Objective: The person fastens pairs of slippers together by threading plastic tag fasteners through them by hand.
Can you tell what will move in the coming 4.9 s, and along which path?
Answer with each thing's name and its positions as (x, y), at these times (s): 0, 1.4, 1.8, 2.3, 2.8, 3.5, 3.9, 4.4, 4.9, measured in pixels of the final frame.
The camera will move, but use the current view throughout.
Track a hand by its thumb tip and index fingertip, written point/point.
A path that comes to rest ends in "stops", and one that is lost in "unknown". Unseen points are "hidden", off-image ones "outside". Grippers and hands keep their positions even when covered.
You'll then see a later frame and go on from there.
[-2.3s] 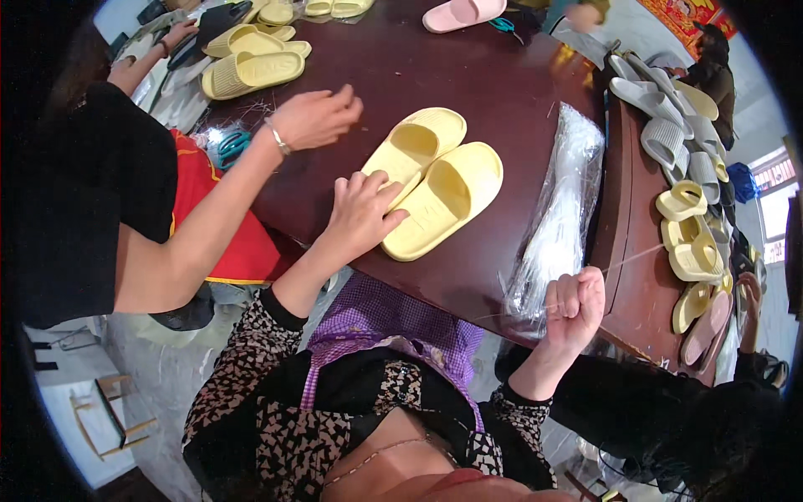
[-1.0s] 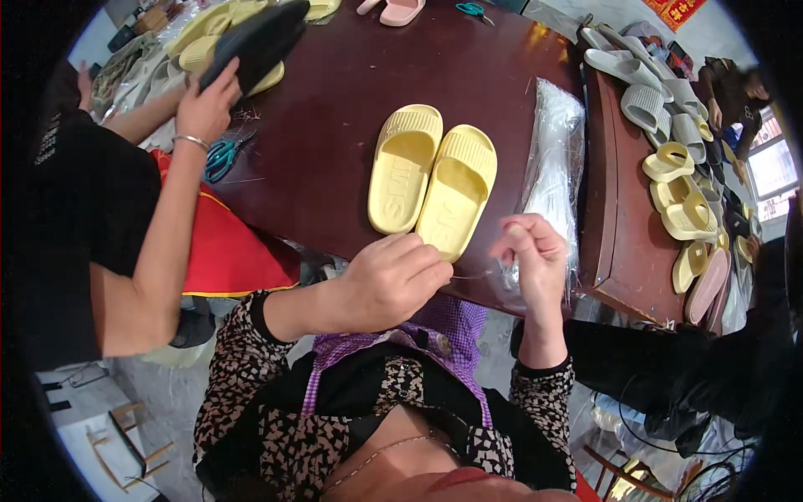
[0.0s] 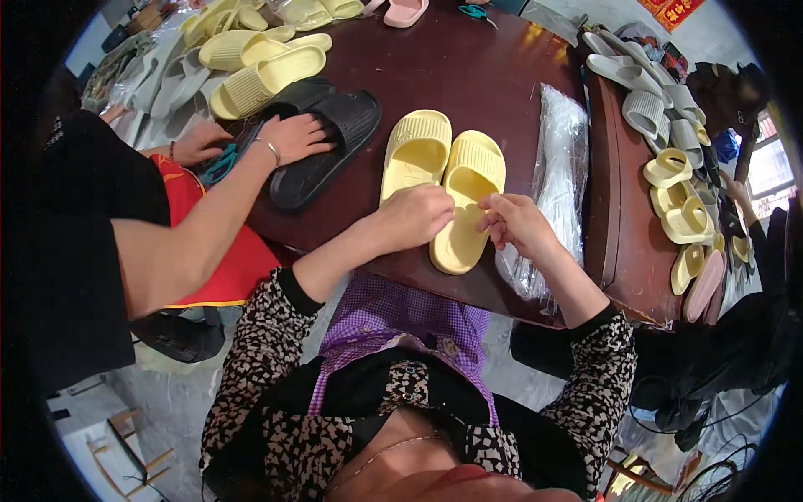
yellow slipper: (415, 161) (412, 165) (411, 168) (413, 169) (419, 204) stops
thin clear plastic tag fastener: (469, 207) (425, 101) (426, 106) (443, 91) (444, 107) (455, 124) (447, 134) stops
left hand: (449, 217)/(445, 214) (437, 175)/(438, 173) (439, 175)/(439, 172) (441, 170)/(446, 160) (436, 123)/(440, 110) (437, 126)/(441, 126) stops
right hand: (492, 195)/(483, 213) (428, 109)/(427, 112) (429, 115)/(430, 117) (440, 98)/(439, 104) (448, 111)/(443, 114) (462, 133)/(455, 135) (456, 142)/(453, 145) stops

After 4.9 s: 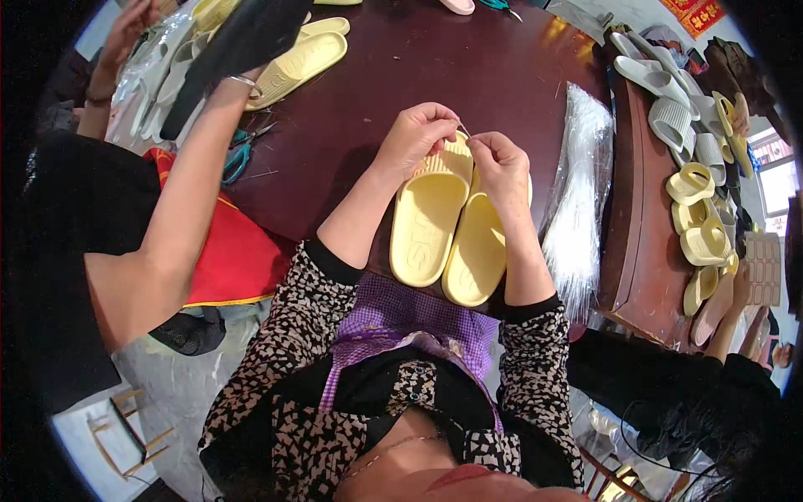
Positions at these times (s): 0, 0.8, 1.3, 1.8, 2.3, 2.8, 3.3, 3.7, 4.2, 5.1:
yellow slipper: (429, 211) (429, 211) (429, 211) (429, 211) (429, 211) (429, 211) (429, 211) (431, 195) (455, 180) hidden
yellow slipper: (479, 238) (479, 238) (479, 238) (479, 238) (479, 238) (479, 238) (486, 219) (483, 214) (513, 204) hidden
thin clear plastic tag fastener: (465, 132) (465, 135) (453, 144) (456, 136) (456, 138) (457, 135) (458, 124) (453, 119) hidden hidden
left hand: (454, 125)/(457, 123) (458, 132)/(462, 133) (443, 137)/(447, 137) (450, 133)/(450, 132) (447, 138)/(446, 137) (451, 132)/(450, 132) (423, 100)/(425, 101) (417, 97)/(419, 100) (404, 89)/(410, 87) (414, 99)/(417, 98)
right hand: (474, 142)/(471, 143) (470, 139)/(468, 140) (469, 144)/(467, 151) (468, 141)/(467, 145) (468, 143)/(467, 149) (470, 141)/(472, 142) (481, 220)/(483, 205) (455, 209)/(455, 189) (485, 182)/(492, 185) (587, 318)/(592, 315)

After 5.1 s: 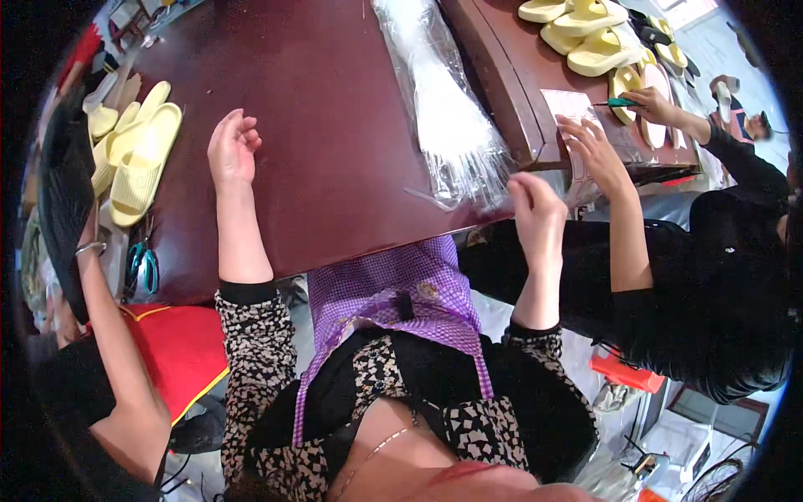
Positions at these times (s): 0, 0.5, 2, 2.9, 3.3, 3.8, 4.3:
left hand: (235, 114)/(239, 110) (238, 113)/(242, 108) (476, 191)/(482, 188) (473, 187)/(473, 158) (470, 183)/(463, 133) (390, 179)/(379, 138) (306, 220)/(300, 197)
right hand: (516, 183)/(520, 177) (469, 196)/(480, 193) (559, 240)/(541, 244) (585, 207)/(585, 180) (586, 168)/(574, 141) (580, 173)/(561, 155) (506, 123)/(503, 134)

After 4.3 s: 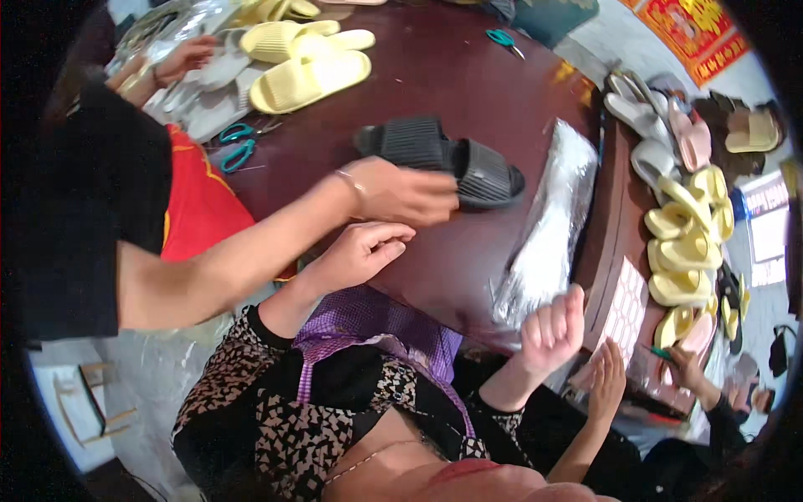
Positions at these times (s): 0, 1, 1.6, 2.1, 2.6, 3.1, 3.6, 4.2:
black slipper: (404, 144) (403, 184) (402, 190) (386, 184) (376, 194) (393, 196) (403, 185) (403, 185)
black slipper: (474, 173) (474, 173) (492, 207) (547, 218) (481, 229) (462, 225) stops
thin clear plastic tag fastener: hidden (501, 284) (509, 281) (616, 235) (545, 156) (536, 151) (507, 225) (476, 255)
left hand: (396, 250)/(406, 230) (364, 197)/(357, 199) (356, 200)/(353, 205) (318, 169)/(324, 162) (373, 121)/(374, 118) (415, 134)/(417, 123) (478, 254)/(490, 260) (404, 294)/(412, 290)
right hand: (581, 301)/(574, 307) (531, 241)/(536, 231) (536, 232)/(528, 252) (595, 251)/(582, 265) (547, 189)/(540, 199) (532, 175)/(528, 175) (552, 164)/(535, 157) (484, 265)/(486, 261)

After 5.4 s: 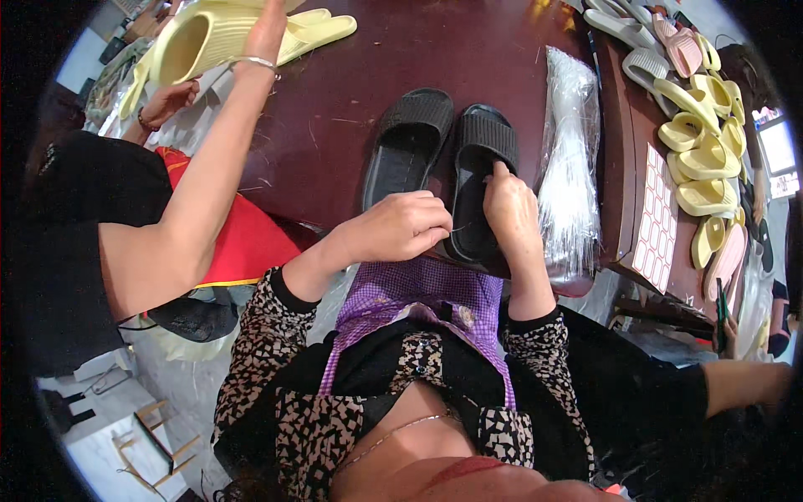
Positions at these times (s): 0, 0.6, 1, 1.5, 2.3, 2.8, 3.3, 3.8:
thin clear plastic tag fastener: (467, 226) (457, 174) (458, 170) (461, 162) (452, 161) (426, 81) (432, 77) (459, 71)
left hand: (441, 233)/(442, 228) (437, 174)/(434, 172) (436, 167)/(433, 165) (440, 167)/(436, 165) (441, 166)/(437, 166) (442, 164)/(440, 162) (443, 164)/(439, 162) (429, 129)/(429, 112)
right hand: (492, 178)/(498, 173) (519, 158)/(520, 154) (506, 119)/(517, 119) (502, 110)/(521, 114) (454, 80)/(453, 68) (439, 84)/(435, 81) (444, 86)/(441, 82) (459, 69)/(458, 66)

